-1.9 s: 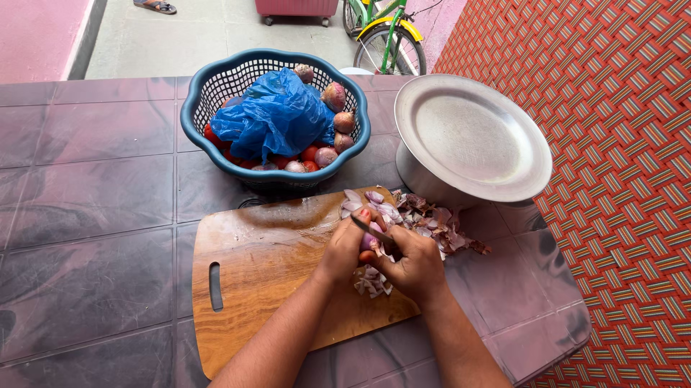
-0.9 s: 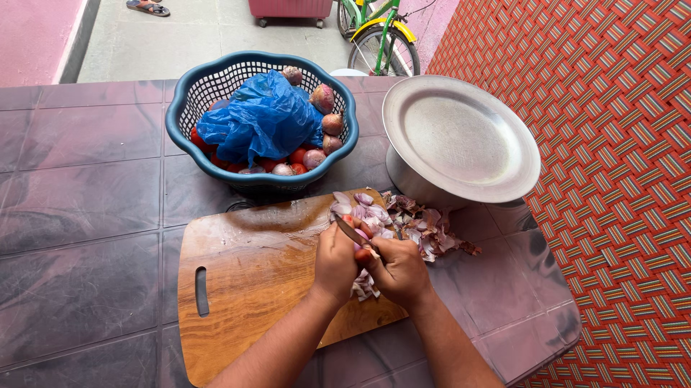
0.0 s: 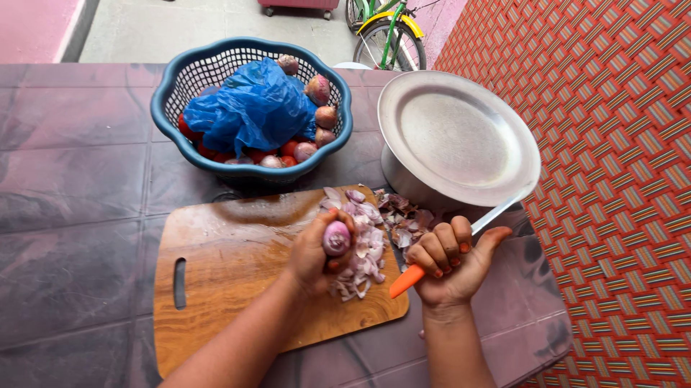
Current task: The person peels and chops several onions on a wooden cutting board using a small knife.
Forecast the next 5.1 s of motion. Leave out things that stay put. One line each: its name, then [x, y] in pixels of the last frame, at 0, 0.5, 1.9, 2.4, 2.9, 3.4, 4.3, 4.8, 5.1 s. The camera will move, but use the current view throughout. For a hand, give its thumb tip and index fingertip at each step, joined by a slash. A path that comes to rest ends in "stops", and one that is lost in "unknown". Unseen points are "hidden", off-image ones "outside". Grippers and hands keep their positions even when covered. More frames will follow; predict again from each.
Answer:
small knife with orange handle: [459, 238] [359, 249] [283, 264] [286, 274] [290, 278] [287, 276] [304, 251] [309, 257] [309, 264]
peeled red onion: [337, 237] [280, 257] [233, 256] [251, 270] [259, 259] [259, 263] [258, 256] [284, 272] [282, 285]
left hand: [331, 210]/[347, 229] [300, 233]/[280, 257] [239, 238]/[229, 229] [300, 222]/[300, 218] [282, 206]/[292, 222] [275, 212]/[269, 210] [272, 257]/[265, 241] [287, 292]/[299, 249] [291, 305]/[302, 267]
right hand: [512, 224]/[467, 251] [343, 264]/[339, 250] [281, 272]/[301, 275] [286, 285]/[304, 282] [301, 285]/[311, 287] [296, 284]/[305, 285] [307, 263]/[305, 269] [291, 291]/[316, 275] [293, 305]/[311, 279]

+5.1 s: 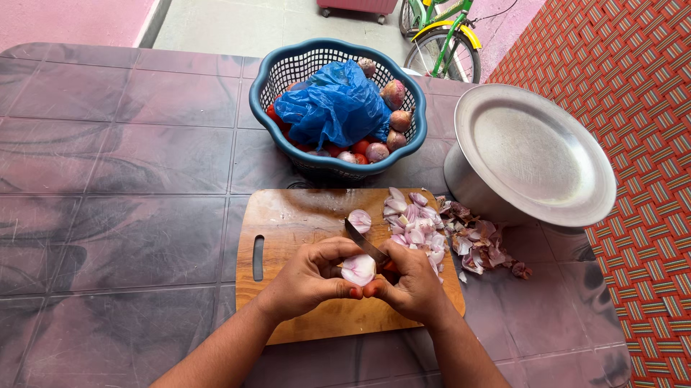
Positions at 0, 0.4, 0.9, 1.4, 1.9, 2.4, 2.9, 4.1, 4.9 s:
small knife with orange handle: [378, 255] [368, 259] [449, 220] [490, 217] [413, 222] [409, 229] [416, 231] [398, 235] [387, 231]
peeled red onion: [358, 269] [357, 262] [318, 238] [308, 227] [299, 216] stops
peeled red onion half: [360, 221] [360, 221] [360, 221] [360, 221] [360, 226] [393, 230] [404, 233] [394, 229] [384, 225]
left hand: [357, 291]/[370, 257] [361, 285]/[371, 246] [332, 249]/[331, 218] [348, 246]/[357, 209] [374, 229]/[356, 220] [381, 228]/[397, 211] [389, 245]/[404, 217] [385, 244]/[392, 213] [391, 243]/[388, 206]
right hand: [363, 291]/[375, 270] [369, 278]/[366, 284] [448, 219]/[448, 226] [468, 233]/[490, 210] [409, 235]/[408, 225] [389, 243]/[405, 243] [399, 257]/[404, 235] [398, 248]/[378, 255] [395, 239]/[384, 258]

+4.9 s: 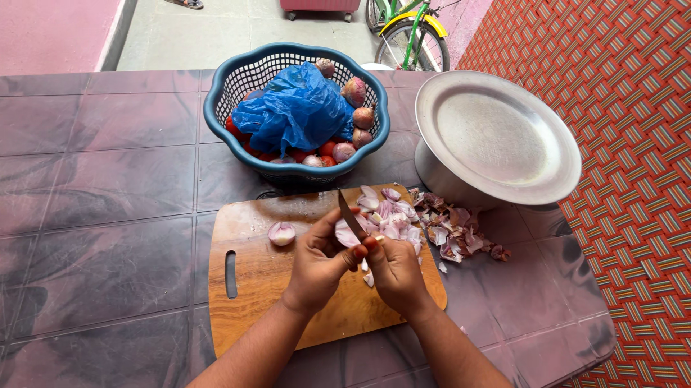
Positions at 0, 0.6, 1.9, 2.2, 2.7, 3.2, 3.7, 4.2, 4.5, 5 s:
small knife with orange handle: [361, 234] [506, 222] [348, 257] [331, 245] [332, 248] [316, 229] [320, 232] [331, 245] [312, 229] [320, 238]
peeled red onion half: [349, 232] [340, 242] [310, 241] [314, 243] [310, 241] stops
left hand: [363, 247]/[358, 209] [361, 252]/[340, 236] [314, 240]/[311, 233] [316, 244]/[316, 241] [313, 242]/[315, 232] [310, 244]/[311, 239] stops
right hand: [369, 242]/[362, 261] [543, 207]/[502, 240] [353, 268]/[347, 231] [342, 269]/[339, 243] [346, 280]/[342, 251] [332, 257]/[325, 231] [333, 258]/[325, 231] [345, 274]/[339, 250] [329, 255]/[320, 228] [339, 268]/[332, 241]

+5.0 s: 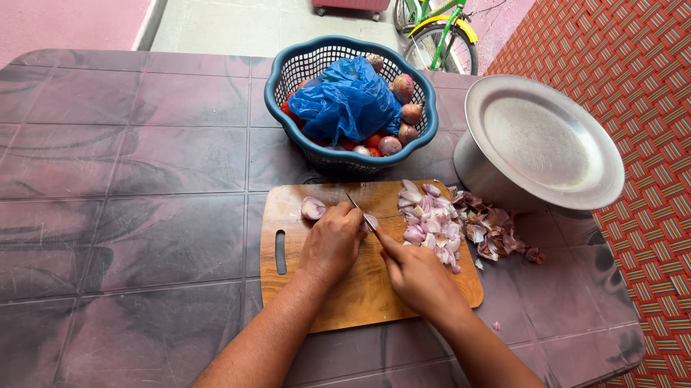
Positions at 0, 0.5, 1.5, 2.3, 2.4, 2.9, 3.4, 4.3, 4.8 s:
small knife with orange handle: [369, 224] [379, 245] [371, 232] [377, 251] [381, 247] [368, 229] [364, 228] [359, 214] [372, 245]
right hand: [387, 255]/[381, 229] [391, 271]/[384, 242] [385, 264]/[379, 238] [390, 282]/[383, 250] [397, 283]/[388, 251] [379, 258]/[374, 228] [377, 259]/[370, 229] [371, 241]/[365, 216] [383, 277]/[376, 242]

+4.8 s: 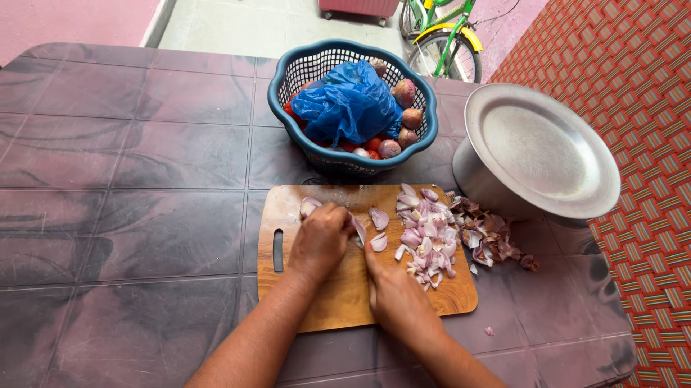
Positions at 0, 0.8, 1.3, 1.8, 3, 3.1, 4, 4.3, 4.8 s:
small knife with orange handle: [364, 244] [364, 224] [352, 214] [361, 228] [357, 221] [356, 218] [373, 249] [390, 239] [437, 230]
peeled red onion: [310, 207] [310, 207] [310, 207] [310, 207] [310, 207] [310, 207] [310, 207] [310, 207] [337, 200]
peeled red onion half: [353, 225] [353, 220] [347, 215] [349, 219] [354, 217] [355, 218] [349, 222] [350, 225] [379, 217]
left hand: [352, 226]/[346, 224] [355, 231]/[353, 218] [351, 225]/[346, 219] [352, 229]/[344, 222] [351, 226]/[344, 219] [352, 226]/[345, 219] [354, 225]/[346, 213] [348, 226]/[341, 207] [327, 208]/[326, 184]
right hand: [373, 276]/[368, 241] [376, 253]/[372, 224] [364, 242]/[356, 214] [377, 256]/[370, 228] [368, 251]/[362, 224] [367, 249]/[361, 221] [391, 287]/[382, 252] [400, 270]/[393, 242] [439, 252]/[440, 223]

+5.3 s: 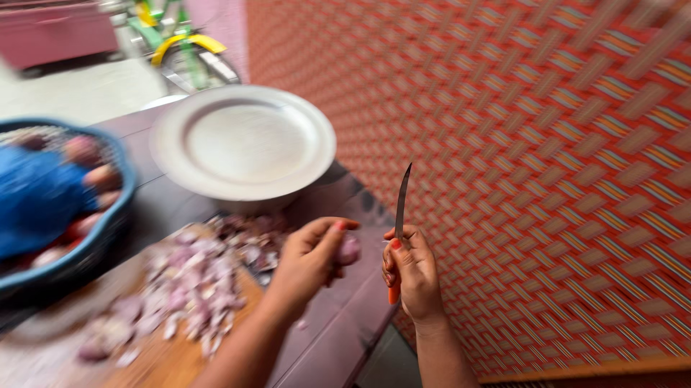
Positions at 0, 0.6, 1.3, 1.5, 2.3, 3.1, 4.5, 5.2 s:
small knife with orange handle: [399, 232] [489, 239] [506, 232] [507, 233] [514, 238] [472, 261] [401, 227] [282, 252]
peeled red onion: [347, 250] [493, 238] [507, 235] [507, 232] [496, 215] [477, 204] [340, 205] hidden
left hand: [340, 231]/[353, 231] [467, 244]/[485, 241] [479, 243]/[496, 238] [482, 241]/[499, 236] [476, 245]/[484, 219] [452, 218]/[460, 202] [340, 211]/[341, 191] [208, 277]/[201, 259]
right hand: [400, 242]/[392, 238] [485, 274]/[470, 246] [497, 274]/[480, 243] [497, 274]/[481, 239] [491, 240]/[494, 240] [459, 271]/[466, 264] [382, 239]/[385, 235] [282, 270]/[277, 242]

